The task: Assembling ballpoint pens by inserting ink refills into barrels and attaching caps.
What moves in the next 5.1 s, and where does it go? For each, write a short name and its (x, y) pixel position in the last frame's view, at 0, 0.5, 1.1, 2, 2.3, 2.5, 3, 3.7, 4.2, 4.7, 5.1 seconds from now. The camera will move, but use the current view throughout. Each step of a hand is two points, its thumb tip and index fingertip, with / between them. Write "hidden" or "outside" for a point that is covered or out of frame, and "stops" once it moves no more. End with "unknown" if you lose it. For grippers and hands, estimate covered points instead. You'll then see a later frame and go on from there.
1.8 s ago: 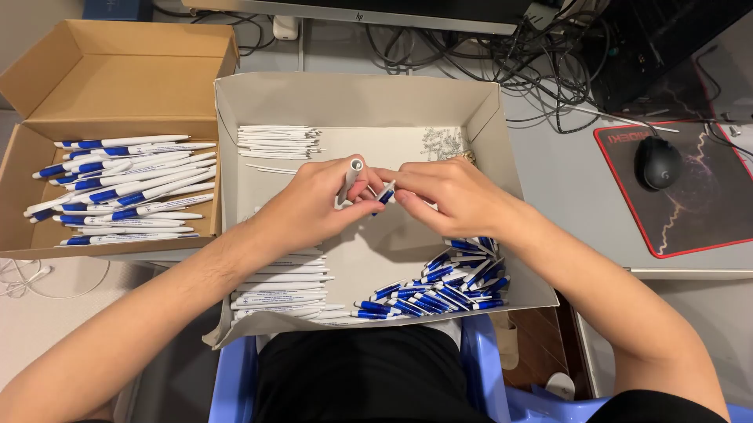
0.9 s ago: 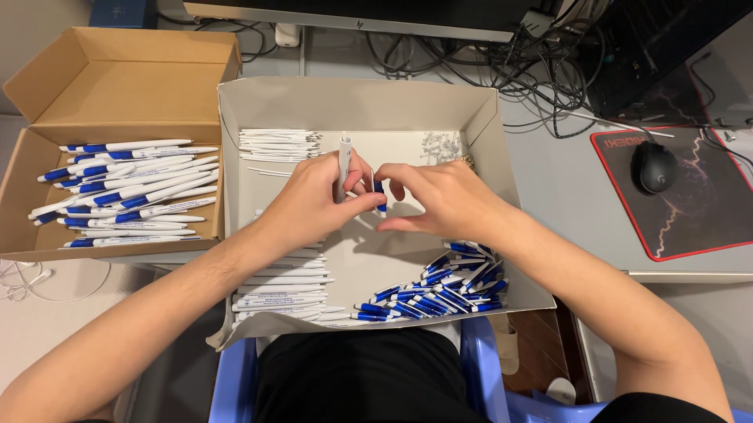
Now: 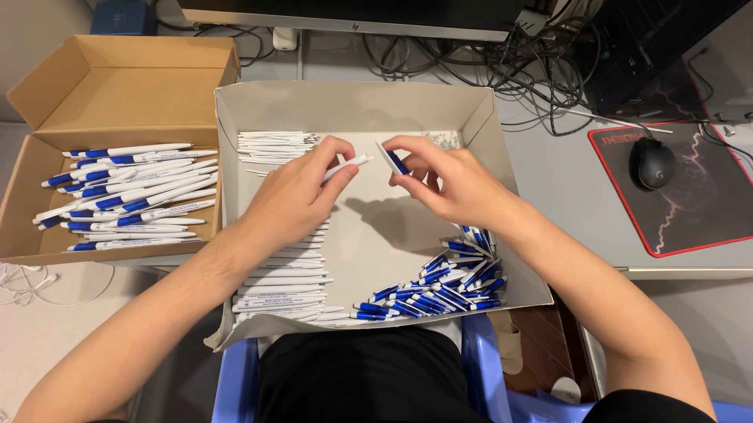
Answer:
white pen barrel: (337, 170) (340, 176) (336, 171) (339, 177) (339, 177) (339, 178) (348, 177) (346, 190) (351, 202) stops
blue pen cap with white clip: (395, 161) (392, 164) (398, 166) (396, 167) (396, 171) (395, 172) (398, 171) (401, 188) (402, 197) stops
left hand: (351, 170)/(351, 162) (357, 178)/(358, 171) (351, 174)/(354, 165) (351, 179)/(357, 173) (352, 180)/(357, 174) (351, 180)/(357, 174) (357, 180)/(366, 172) (374, 191)/(382, 189) (381, 210)/(391, 189) (374, 199)/(374, 205) (376, 209)/(384, 195)
right hand: (402, 179)/(386, 147) (402, 177)/(379, 155) (410, 170)/(383, 160) (410, 171)/(382, 164) (407, 173)/(381, 165) (407, 174)/(380, 167) (403, 176)/(394, 163) (411, 195)/(399, 180) (408, 198)/(403, 205) (404, 208)/(391, 188) (408, 204)/(403, 197)

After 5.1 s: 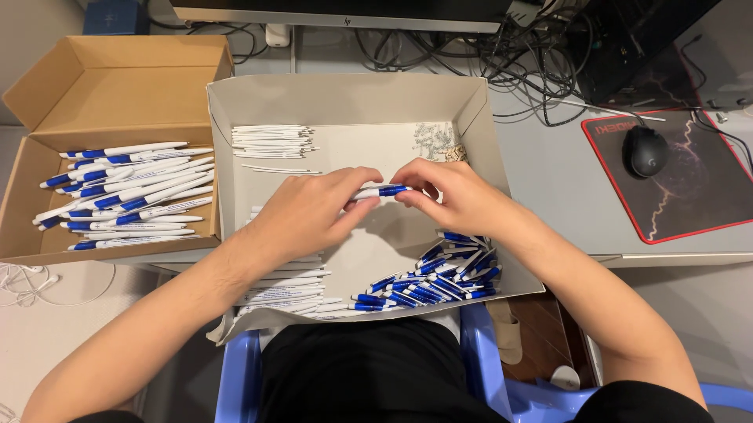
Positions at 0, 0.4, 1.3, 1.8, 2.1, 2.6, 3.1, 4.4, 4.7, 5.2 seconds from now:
left hand: (369, 200)/(377, 186) (374, 200)/(376, 199) (372, 201)/(374, 193) (358, 189)/(370, 186) (367, 210)/(377, 187) (365, 192)/(366, 199) (369, 209)/(375, 187) (371, 202)/(373, 198) (363, 189)/(373, 180) (369, 193)/(377, 190)
right hand: (400, 194)/(395, 188) (402, 183)/(407, 211) (402, 181)/(409, 209) (399, 191)/(393, 179) (399, 187)/(398, 196) (400, 201)/(386, 178) (399, 191)/(395, 196) (402, 183)/(408, 210) (402, 193)/(391, 191) (408, 182)/(417, 207)

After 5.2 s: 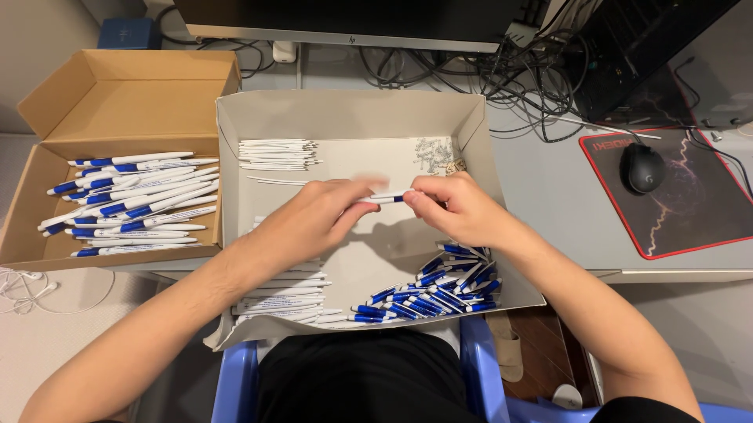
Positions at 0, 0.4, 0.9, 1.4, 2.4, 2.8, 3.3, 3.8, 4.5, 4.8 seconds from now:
white pen barrel: (360, 200) (209, 113) (160, 196) (176, 201) stops
blue pen cap with white clip: (402, 197) (152, 38) (136, 140) (128, 196) stops
thin white ink refill: (286, 183) (286, 183) (286, 183) (286, 183) (294, 185) (293, 179) (315, 159) (320, 164) (335, 175) (337, 180)
left hand: (373, 203)/(381, 201) (168, 84)/(192, 59) (144, 200)/(137, 197) (293, 300)/(332, 207) (275, 191)/(279, 179) (274, 189)/(275, 184) (296, 170)/(294, 168) (301, 170)/(295, 172) (315, 181)/(312, 182) (320, 185)/(317, 186)
right hand: (411, 194)/(420, 218) (420, 183)/(422, 192) (422, 179)/(423, 197) (415, 189)/(420, 207) (421, 179)/(422, 195) (425, 172)/(423, 187) (442, 160)/(436, 160) (427, 162)/(430, 166) stops

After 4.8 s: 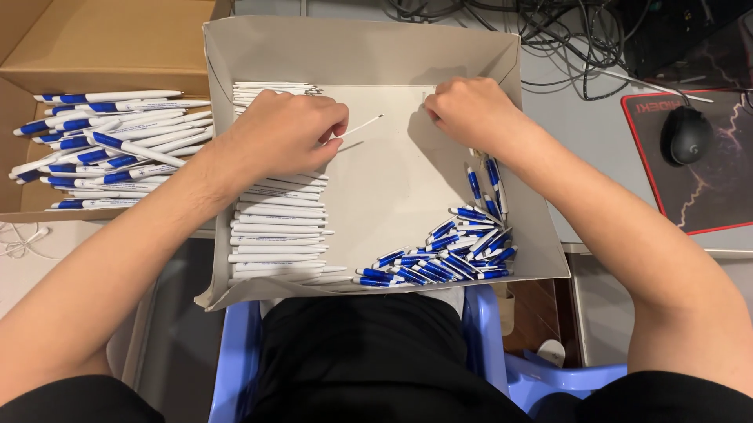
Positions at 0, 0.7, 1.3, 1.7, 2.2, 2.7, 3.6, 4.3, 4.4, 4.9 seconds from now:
thin white ink refill: (351, 132) (360, 135) (371, 134) (375, 137) (373, 145) (378, 147) (384, 153) (387, 152) (389, 151) (394, 154)
small metal spring: hidden hidden hidden (406, 203) (416, 170) (429, 132) (412, 149) stops
left hand: (330, 137)/(327, 137) (336, 142)/(332, 144) (348, 145)/(346, 144) (349, 149)/(347, 145) (348, 156)/(345, 151) (349, 152)/(339, 155) (353, 156)/(335, 161) (359, 156)/(342, 160) (364, 157)/(354, 159) (360, 162)/(359, 164)
right hand: (447, 111)/(449, 118) (455, 100)/(440, 92) (454, 92)/(438, 97) (429, 174)/(421, 175) (419, 208)/(418, 201) (436, 134)/(428, 131) (425, 149)/(417, 149) (420, 149)/(412, 151) stops

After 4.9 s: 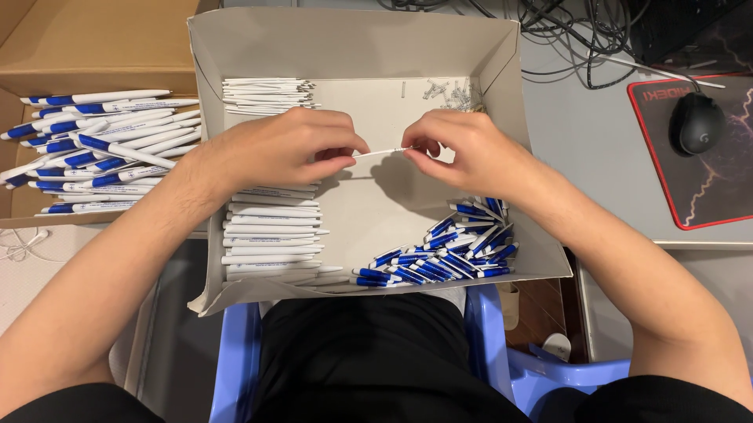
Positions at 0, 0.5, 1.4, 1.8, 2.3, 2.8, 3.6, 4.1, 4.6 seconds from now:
thin white ink refill: (386, 152) (393, 148) (401, 123) (396, 129) (390, 147) (389, 134) (389, 113) (396, 126) (420, 128)
white pen barrel: hidden hidden (292, 169) (292, 169) (288, 169) (323, 102) (347, 107) (353, 120) (370, 124)
left hand: (352, 160)/(352, 162) (366, 149)/(354, 154) (387, 127)/(378, 116) (273, 136)/(273, 156) (273, 169)/(284, 167) (324, 119)/(321, 118) (355, 138)/(355, 137) (360, 150)/(361, 148) (384, 152)/(386, 146)
right hand: (411, 149)/(404, 148) (419, 146)/(411, 149) (424, 126)/(421, 128) (424, 129)/(412, 132) (421, 146)/(411, 146) (421, 145)/(407, 144) (443, 95)/(443, 98) (439, 101)/(438, 105) (416, 117)/(419, 118)

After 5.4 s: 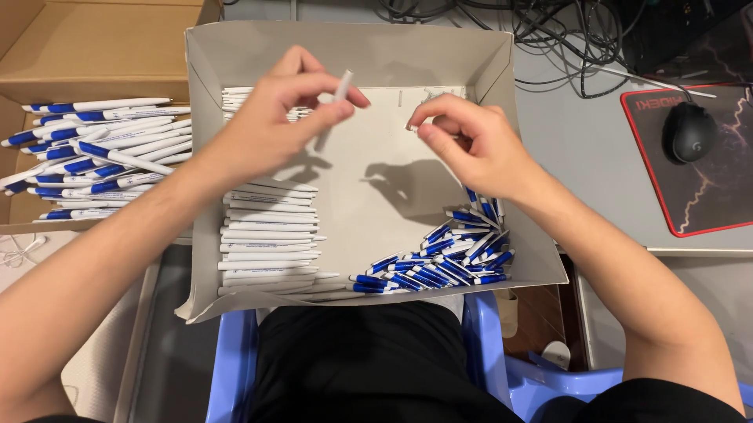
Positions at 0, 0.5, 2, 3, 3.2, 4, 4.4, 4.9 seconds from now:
thin white ink refill: (440, 155) (447, 135) hidden hidden hidden hidden hidden hidden
white pen barrel: (333, 109) (351, 130) (357, 159) (336, 128) (354, 126) (328, 111) (331, 112) (352, 119)
blue pen cap with white clip: (472, 196) hidden hidden (425, 150) (411, 155) (355, 133) (357, 136) (376, 143)
left hand: (351, 108)/(366, 102) (336, 145)/(351, 124) (349, 184)/(351, 165) (340, 165)/(336, 149) (367, 172)/(356, 146) (346, 154)/(328, 138) (349, 159)/(329, 141) (364, 163)/(347, 145)
right hand: (423, 129)/(415, 130) (431, 133)/(433, 133) (431, 148)/(422, 145) (419, 156)/(403, 141) (413, 163)/(421, 145) (466, 144)/(457, 137) (466, 152)/(456, 145) (463, 157)/(454, 153)

